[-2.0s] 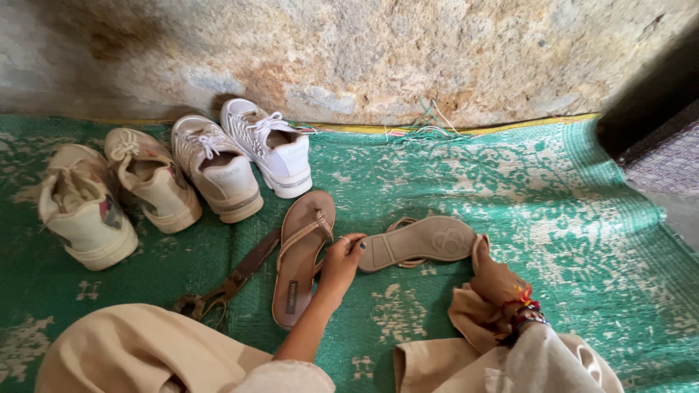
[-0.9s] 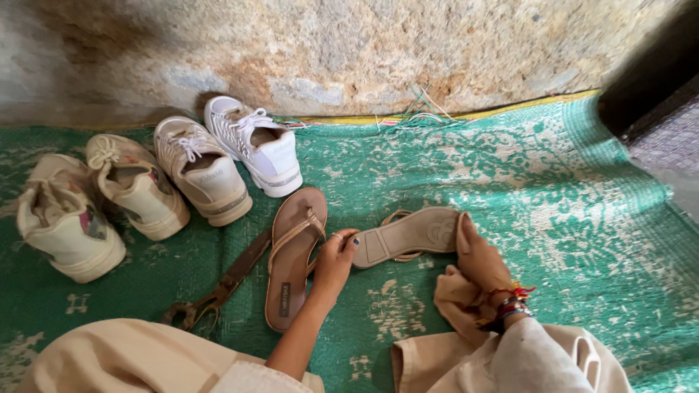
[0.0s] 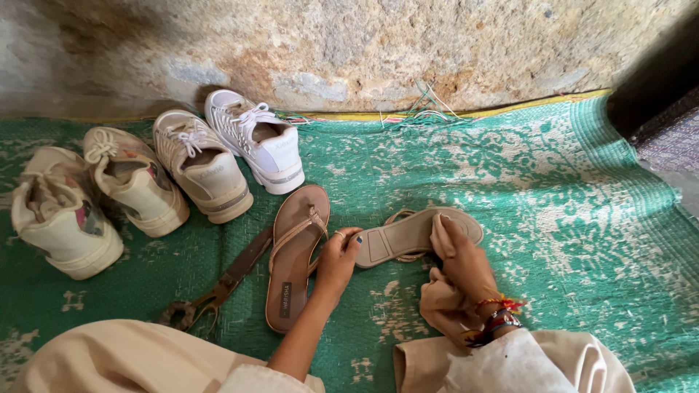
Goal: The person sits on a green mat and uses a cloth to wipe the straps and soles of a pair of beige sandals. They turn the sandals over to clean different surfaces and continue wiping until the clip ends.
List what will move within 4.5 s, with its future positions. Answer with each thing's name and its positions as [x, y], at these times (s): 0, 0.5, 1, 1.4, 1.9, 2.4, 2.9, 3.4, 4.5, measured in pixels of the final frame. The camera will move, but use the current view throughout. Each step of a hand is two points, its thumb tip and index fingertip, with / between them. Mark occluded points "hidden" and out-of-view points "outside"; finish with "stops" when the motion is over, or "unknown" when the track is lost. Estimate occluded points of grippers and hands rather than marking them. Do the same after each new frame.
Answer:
beige wiping cloth: [443, 297] [463, 292] [434, 294] [456, 296] [439, 307] [420, 318] [477, 298] [432, 291] [462, 301]
left hand: [359, 240]/[361, 231] [357, 240]/[360, 231] [360, 239]/[361, 232] [362, 242]/[363, 233] [361, 242]/[362, 233] [374, 272]/[363, 227] stops
right hand: [442, 247]/[443, 219] [471, 239]/[478, 222] [426, 262]/[417, 215] [464, 239]/[475, 213] [445, 272]/[444, 230] [426, 304]/[397, 248] [482, 270]/[480, 218] [437, 265]/[419, 215] [463, 275]/[465, 223]

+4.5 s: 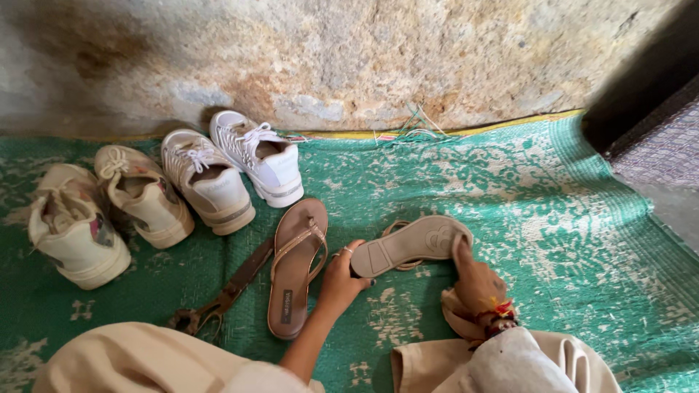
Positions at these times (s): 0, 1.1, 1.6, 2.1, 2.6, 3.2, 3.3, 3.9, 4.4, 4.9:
beige wiping cloth: [458, 308] [425, 319] [466, 282] [449, 310] [459, 310] [446, 302] [421, 311] [457, 284] [430, 313] [415, 328]
right hand: [458, 283]/[459, 234] [423, 298]/[394, 249] [461, 250]/[451, 203] [438, 313]/[433, 242] [456, 292]/[462, 238] [431, 283]/[423, 222] [414, 294]/[397, 236] [457, 256]/[445, 207] [419, 318]/[396, 249] [413, 300]/[378, 256]

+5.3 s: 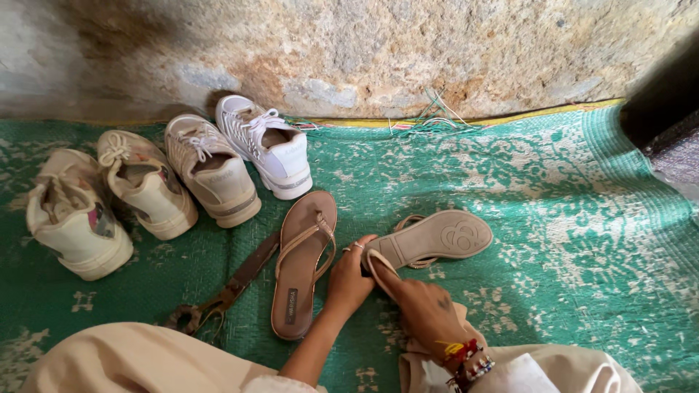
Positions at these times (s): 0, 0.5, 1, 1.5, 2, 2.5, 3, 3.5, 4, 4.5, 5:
beige wiping cloth: [417, 333] [422, 322] [418, 340] [419, 328] [414, 341] [403, 329] [399, 339] [398, 339] [394, 339] [405, 327] [407, 327]
right hand: [414, 298]/[380, 250] [418, 289]/[391, 240] [408, 300]/[375, 255] [420, 306]/[388, 250] [419, 309]/[379, 261] [385, 295]/[382, 253] [392, 313]/[376, 261] [397, 337]/[373, 271] [394, 306]/[379, 257] [406, 304]/[386, 249] [409, 305]/[401, 245]

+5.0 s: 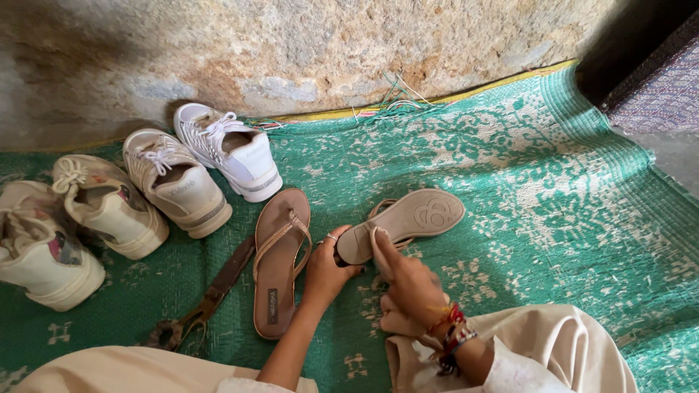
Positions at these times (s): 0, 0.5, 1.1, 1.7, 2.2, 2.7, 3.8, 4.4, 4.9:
beige wiping cloth: [395, 312] [384, 317] [380, 323] [399, 319] [404, 308] [413, 315] [476, 286] [440, 288] [420, 305]
left hand: [364, 268]/[349, 227] [361, 263]/[350, 226] [351, 255]/[350, 227] [367, 268]/[351, 226] [367, 265]/[351, 226] [367, 270]/[352, 229] [364, 268]/[348, 226] stops
right hand: [396, 291]/[382, 233] [378, 281]/[355, 235] [361, 285]/[340, 246] [401, 302]/[383, 237] [403, 275]/[374, 219] [418, 290]/[386, 237] [477, 256]/[475, 211] [433, 255]/[400, 207] [411, 287]/[384, 228]

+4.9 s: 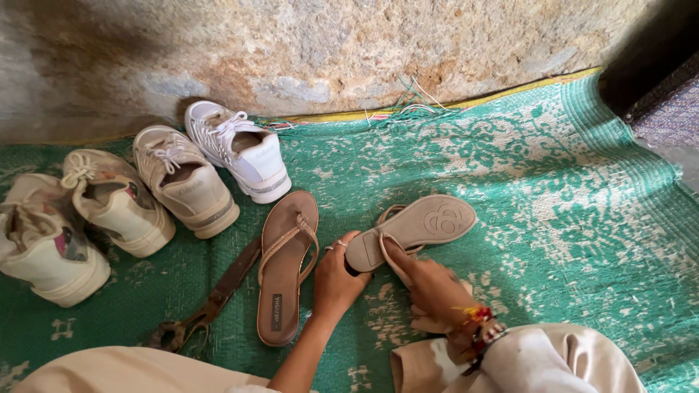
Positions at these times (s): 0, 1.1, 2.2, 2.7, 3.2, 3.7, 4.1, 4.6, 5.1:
beige flip-flop sandal: [410, 229] [403, 222] [407, 222] [382, 217] [359, 197] [388, 175] [386, 225] [381, 240] [403, 228]
beige wiping cloth: [426, 317] [412, 325] [434, 306] [399, 315] [374, 296] [412, 238] [455, 294] [427, 315] [394, 331]
left hand: [370, 273]/[356, 231] [365, 256]/[356, 243] [371, 252]/[361, 244] [374, 226]/[356, 201] [364, 218]/[343, 166] [372, 223]/[364, 202] [376, 224]/[371, 209] [371, 251]/[360, 222] [366, 232]/[368, 242]
right hand: [417, 297]/[391, 236] [413, 311]/[378, 251] [424, 256]/[418, 213] [408, 281]/[411, 197] [389, 241]/[389, 158] [425, 190]/[392, 118] [446, 235]/[423, 182] [423, 261]/[411, 210] [385, 262]/[360, 209]

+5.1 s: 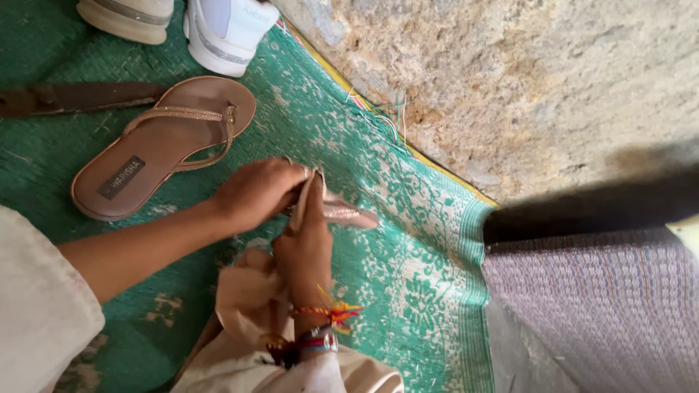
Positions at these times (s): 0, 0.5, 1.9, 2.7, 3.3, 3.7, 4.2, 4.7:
beige flip-flop sandal: [331, 212] [313, 204] [327, 215] [352, 213] [354, 209] [354, 209] [355, 216] [349, 225]
beige wiping cloth: [253, 290] [311, 291] [332, 308] [303, 301] [299, 297] [295, 296] [303, 299] [289, 306]
left hand: [298, 187]/[289, 195] [275, 200]/[285, 177] [285, 209]/[289, 194] [336, 193]/[343, 188] [337, 189]/[341, 190] [333, 191]/[346, 191] [332, 204]/[344, 203] [327, 214]/[341, 212]
right hand: [296, 226]/[323, 164] [340, 253]/[378, 213] [387, 270]/[417, 252] [336, 271]/[347, 221] [334, 266]/[346, 211] [332, 264]/[346, 213] [336, 276]/[349, 221] [326, 284]/[349, 228]

